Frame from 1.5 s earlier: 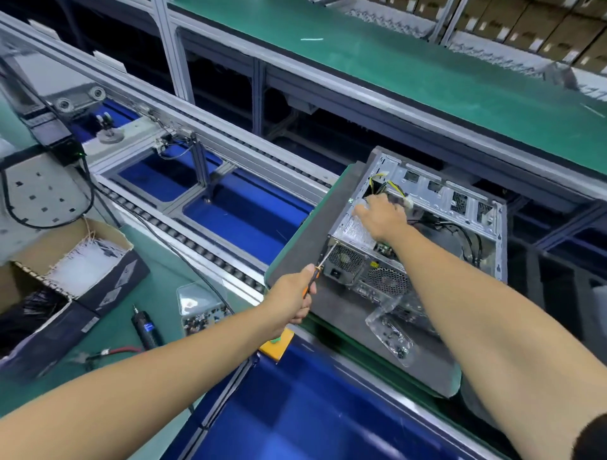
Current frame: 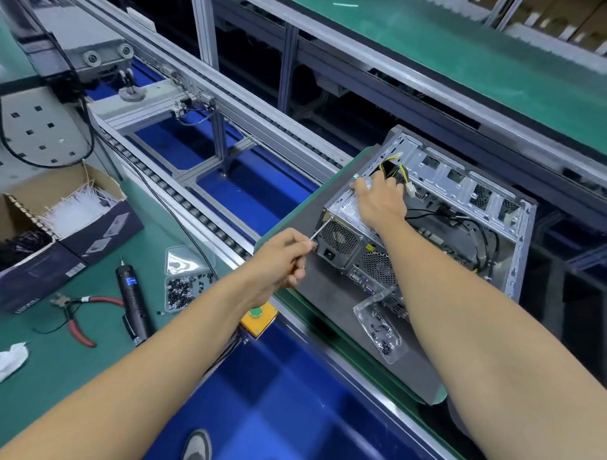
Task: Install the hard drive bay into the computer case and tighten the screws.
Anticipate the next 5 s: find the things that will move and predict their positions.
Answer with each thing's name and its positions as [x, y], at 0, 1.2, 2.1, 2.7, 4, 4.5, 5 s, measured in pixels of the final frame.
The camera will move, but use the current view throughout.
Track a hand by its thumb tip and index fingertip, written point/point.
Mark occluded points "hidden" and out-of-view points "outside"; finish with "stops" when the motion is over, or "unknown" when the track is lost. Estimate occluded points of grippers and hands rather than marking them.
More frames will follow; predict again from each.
orange and black screwdriver: [303, 247] [306, 240] [315, 236] [314, 240] [271, 250] [306, 213] [310, 248]
left hand: [309, 245]/[312, 250] [302, 242]/[295, 243] [306, 247]/[304, 240] [309, 245]/[302, 248] [274, 243]/[283, 249] [295, 235]/[287, 228] [301, 265]/[296, 260]
right hand: [364, 182]/[372, 181] [361, 180]/[374, 178] [367, 181]/[370, 183] [363, 178]/[372, 181] [350, 176]/[367, 168] [305, 230]/[311, 224] [312, 263]/[319, 265]

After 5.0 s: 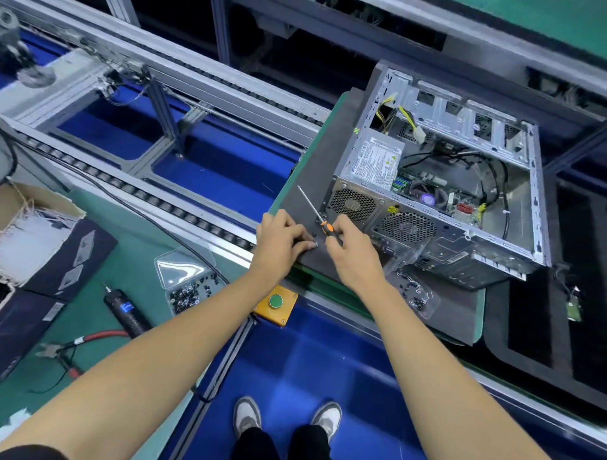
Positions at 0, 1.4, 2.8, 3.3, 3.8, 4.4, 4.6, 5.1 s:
orange and black screwdriver: [324, 224] [329, 259] [350, 283] [349, 278] [348, 266] stops
small silver screw: [315, 245] [319, 219] [355, 246] [359, 241] stops
left hand: [314, 242]/[307, 239] [318, 212]/[318, 213] [354, 244]/[352, 249] [358, 238]/[351, 239] [356, 262]/[345, 258] [347, 277]/[346, 270] [347, 273]/[343, 269] [348, 275]/[346, 275]
right hand: [331, 240]/[338, 240] [331, 270]/[331, 280] [351, 295]/[349, 299] [348, 287]/[349, 292] [348, 281]/[349, 287] [343, 299]/[357, 287] [383, 269]/[397, 236] [400, 136]/[389, 154]

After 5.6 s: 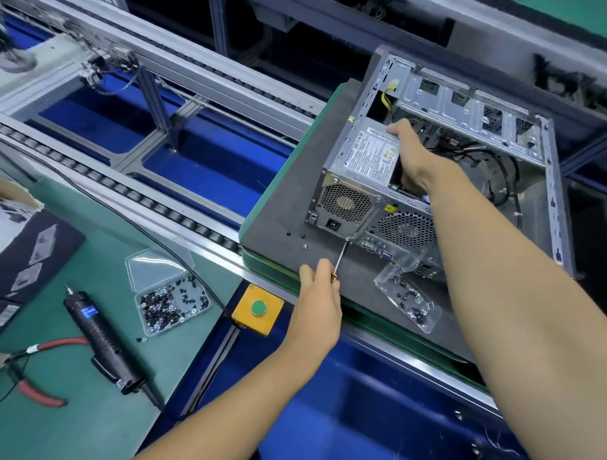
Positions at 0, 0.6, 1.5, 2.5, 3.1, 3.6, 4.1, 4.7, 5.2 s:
left hand: [335, 276]/[333, 281] [331, 281]/[324, 278] [336, 274]/[325, 270] [324, 277]/[326, 269] [342, 274]/[325, 292] [327, 276]/[322, 284] [323, 276]/[310, 276] [339, 278]/[327, 286] [335, 270]/[322, 291]

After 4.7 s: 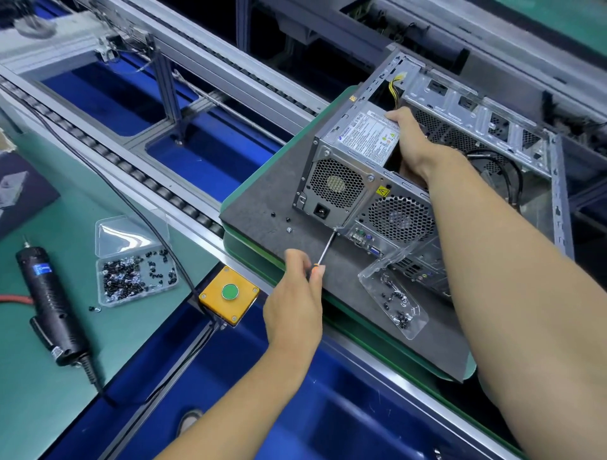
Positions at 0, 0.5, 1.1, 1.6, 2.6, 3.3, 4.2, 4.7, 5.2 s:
left hand: [319, 265]/[304, 272] [317, 258]/[299, 280] [322, 266]/[301, 267] [319, 270]/[310, 277] [313, 271]/[297, 272] [313, 272]/[307, 269] [315, 275]/[300, 278] [293, 260]/[288, 275] [314, 269]/[304, 271]

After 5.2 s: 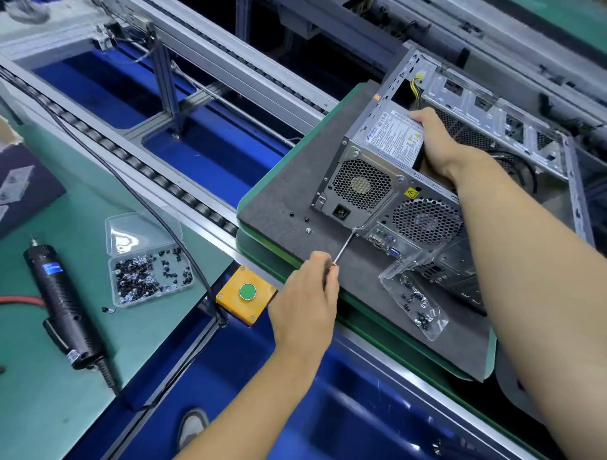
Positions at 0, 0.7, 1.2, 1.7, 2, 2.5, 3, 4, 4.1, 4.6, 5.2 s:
orange and black screwdriver: [332, 266] [339, 255] [300, 227] [298, 226] [263, 212] [304, 79] [338, 78] [322, 134] [323, 134] [309, 145] [270, 182]
small silver screw: [308, 230] [308, 230] [296, 225] [282, 219] [271, 215] [342, 85] [371, 76] [379, 84] [382, 81] [366, 107] [327, 142]
left hand: [336, 269]/[327, 271] [339, 272]/[331, 260] [314, 224]/[303, 215] [311, 223]/[300, 230] [285, 210]/[286, 218] [350, 61]/[355, 90] [339, 55]/[366, 91] [327, 132]/[338, 116] [324, 132]/[338, 115] [317, 143]/[338, 122] [287, 179]/[300, 162]
right hand: [409, 113]/[392, 144] [409, 116]/[391, 144] [410, 115]/[405, 140] [411, 117]/[403, 144] [432, 91]/[436, 90] [347, 97]/[348, 70] [371, 85]/[385, 79] [371, 84]/[397, 77] [372, 84]/[398, 78] [362, 107]/[380, 102] [328, 141]/[343, 137]

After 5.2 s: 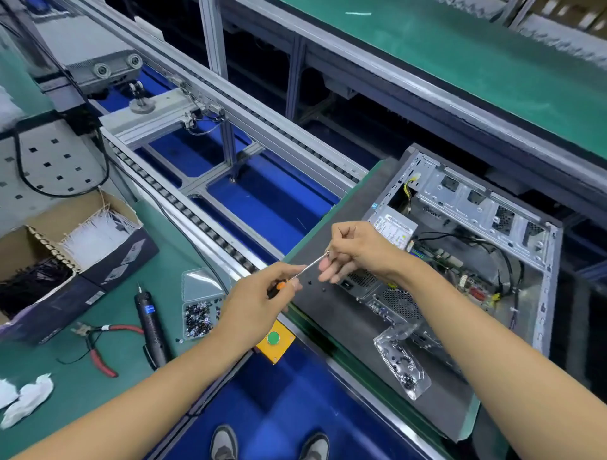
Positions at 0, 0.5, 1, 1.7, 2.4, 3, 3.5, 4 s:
orange and black screwdriver: [286, 282] [286, 313] [288, 324] [293, 312] [303, 299] [306, 297] [309, 301] [311, 301]
small silver screw: [327, 252] [316, 284] [317, 298] [325, 283] [332, 274] stops
left hand: [297, 280]/[306, 269] [291, 312]/[300, 304] [294, 324]/[301, 316] [300, 309]/[307, 302] [310, 297]/[318, 291] [310, 296]/[317, 289] [312, 303]/[320, 289] [310, 308]/[308, 309]
right hand: [329, 249]/[337, 252] [320, 279]/[318, 284] [318, 297]/[318, 300] [334, 293]/[323, 286] [337, 286]/[321, 276] [333, 283]/[321, 275] [323, 287]/[318, 290] [325, 288]/[315, 286]

